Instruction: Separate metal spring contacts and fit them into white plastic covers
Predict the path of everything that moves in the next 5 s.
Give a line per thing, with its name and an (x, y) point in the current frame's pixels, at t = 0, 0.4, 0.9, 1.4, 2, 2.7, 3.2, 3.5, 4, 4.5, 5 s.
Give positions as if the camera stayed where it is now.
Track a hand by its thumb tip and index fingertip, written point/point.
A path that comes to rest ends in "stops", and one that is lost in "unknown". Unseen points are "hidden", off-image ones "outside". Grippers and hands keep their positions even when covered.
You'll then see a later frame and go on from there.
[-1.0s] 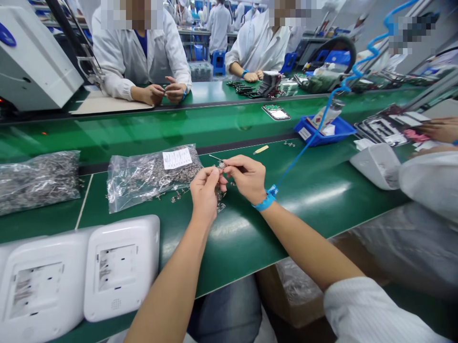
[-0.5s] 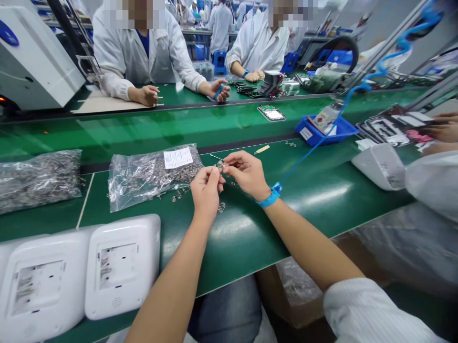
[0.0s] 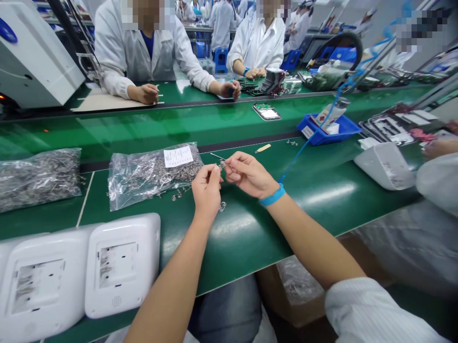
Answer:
left hand: (220, 166)/(221, 173) (227, 170)/(226, 178) (228, 173)/(229, 180) (226, 173)/(228, 178) (218, 173)/(224, 176) (222, 175)/(227, 179) (215, 170)/(219, 173) (212, 168)/(216, 169) (222, 172)/(224, 170) (222, 169)/(222, 167) (228, 172)/(227, 170)
right hand: (230, 162)/(228, 164) (228, 172)/(232, 169) (231, 168)/(227, 160) (230, 162)/(231, 160) (218, 167)/(228, 176) (226, 177)/(222, 179) (230, 161)/(228, 164) (224, 176)/(223, 167) (230, 161)/(231, 157) (234, 159)/(232, 159) (230, 161)/(230, 162)

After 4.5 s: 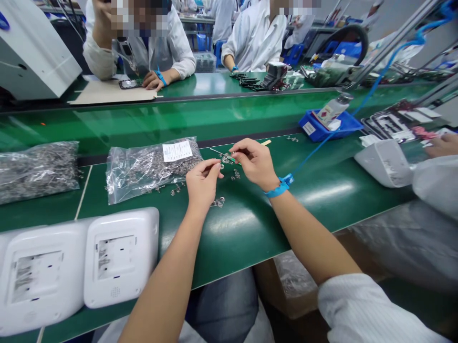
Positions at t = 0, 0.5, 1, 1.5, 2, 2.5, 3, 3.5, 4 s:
bunch of metal spring contacts: (226, 159) (228, 163) (227, 163) (228, 166) (222, 159) (213, 160) (214, 163) (216, 164) (213, 160)
left hand: (221, 164)/(221, 162) (227, 166)/(226, 165) (226, 165)/(217, 165) (228, 166)/(214, 167) (219, 160)/(204, 167) (209, 157)/(195, 170) (213, 158)/(199, 171) (216, 158)/(201, 172) (209, 157)/(196, 172)
right hand: (233, 153)/(231, 154) (229, 156)/(229, 157) (228, 158)/(229, 158) (229, 160)/(228, 159) (230, 155)/(232, 155) (221, 166)/(220, 165) (218, 167)/(220, 167) (221, 164)/(219, 169) (223, 161)/(223, 157)

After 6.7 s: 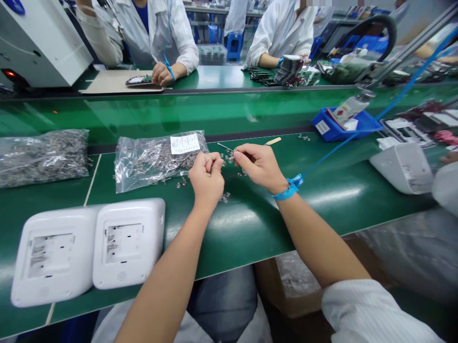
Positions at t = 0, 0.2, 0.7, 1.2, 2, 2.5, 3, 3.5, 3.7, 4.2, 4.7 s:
bunch of metal spring contacts: (228, 158) (229, 160) (230, 165) (226, 163) (233, 157) (235, 161) (233, 162) (236, 162) (238, 168) stops
left hand: (220, 160)/(210, 171) (222, 162)/(216, 174) (225, 166)/(225, 175) (223, 158)/(211, 168) (227, 161)/(228, 159) (229, 162)/(234, 164) (225, 163)/(230, 163) (228, 167)/(232, 169) (230, 166)/(236, 163) (235, 169)/(236, 168) (232, 163)/(230, 162)
right hand: (234, 154)/(233, 162) (234, 158)/(235, 165) (235, 164)/(240, 169) (236, 168)/(238, 168) (241, 147)/(246, 151) (237, 154)/(245, 157) (234, 163)/(242, 160) (238, 154)/(245, 155) (244, 151)/(246, 152) (246, 149)/(246, 151) (234, 162)/(236, 143)

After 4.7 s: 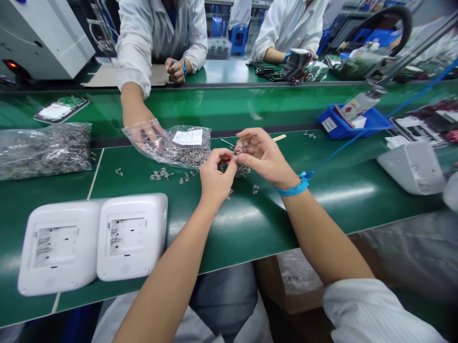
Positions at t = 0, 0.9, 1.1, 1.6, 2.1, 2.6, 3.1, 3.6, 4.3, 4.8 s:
bunch of metal spring contacts: (240, 164) (228, 151) (229, 152) (239, 159) (236, 157) (245, 164) (243, 166) (239, 159) (242, 172) (243, 174)
left hand: (236, 158)/(234, 157) (212, 149)/(204, 153) (216, 157)/(214, 153) (232, 155)/(233, 159) (228, 159)/(229, 154) (242, 159)/(243, 164) (239, 158)/(239, 164) (244, 158)/(238, 155) (250, 173)/(241, 183) (250, 176)/(244, 188)
right hand: (238, 157)/(241, 137) (235, 157)/(239, 149) (238, 152)/(242, 149) (240, 146)/(246, 141) (241, 144)/(247, 142) (245, 149)/(244, 146) (246, 142)/(258, 161) (245, 137)/(254, 158) (249, 175)/(245, 174) (249, 167)/(246, 169)

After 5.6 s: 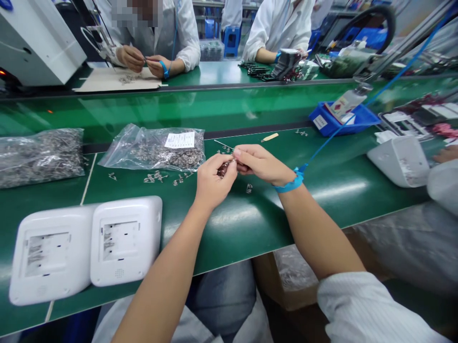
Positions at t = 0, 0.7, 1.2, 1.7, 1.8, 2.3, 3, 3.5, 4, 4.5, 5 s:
bunch of metal spring contacts: (227, 168) (238, 174) (228, 164) (227, 163) (227, 163) (226, 162) (229, 167) (231, 172) (237, 180) (231, 172) hidden
left hand: (235, 163)/(236, 167) (240, 173)/(236, 183) (227, 165)/(225, 174) (226, 162)/(225, 171) (223, 162)/(223, 173) (224, 163)/(223, 170) (233, 166)/(229, 174) (237, 158)/(240, 170) (242, 161)/(244, 177) (241, 168)/(241, 177) (264, 197)/(263, 210)
right hand: (234, 152)/(243, 165) (233, 155)/(235, 163) (230, 156)/(224, 160) (226, 155)/(223, 159) (225, 154)/(224, 157) (231, 156)/(218, 155) (228, 159)/(227, 155) (242, 161)/(235, 168) (242, 161)/(249, 167) (230, 158)/(234, 157) (267, 200)/(266, 205)

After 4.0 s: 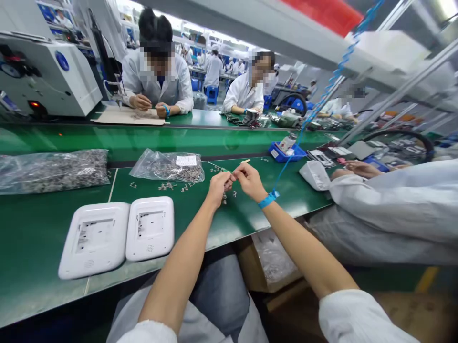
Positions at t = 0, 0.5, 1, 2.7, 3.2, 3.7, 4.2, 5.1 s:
bunch of metal spring contacts: (229, 183) (225, 178) hidden hidden hidden (193, 185) (199, 187) (206, 181)
white plastic cover: (151, 228) (151, 228) (151, 228) (150, 231) (105, 227) (77, 222) (130, 192) (130, 192)
white plastic cover: (94, 238) (94, 238) (94, 238) (94, 238) (30, 253) (28, 211) hidden hidden
left hand: (231, 171)/(233, 182) (230, 176)/(231, 181) (245, 188)/(245, 196) (247, 194)/(244, 199) (220, 191)/(220, 198) (200, 179)/(201, 183) (192, 171)/(194, 184) (207, 180)/(200, 179)
right hand: (231, 171)/(235, 175) (225, 168)/(227, 169) (247, 188)/(246, 192) (141, 212)/(139, 217) (30, 245)/(30, 258) (87, 183)/(76, 204) (204, 189)/(199, 185) (209, 177)/(210, 176)

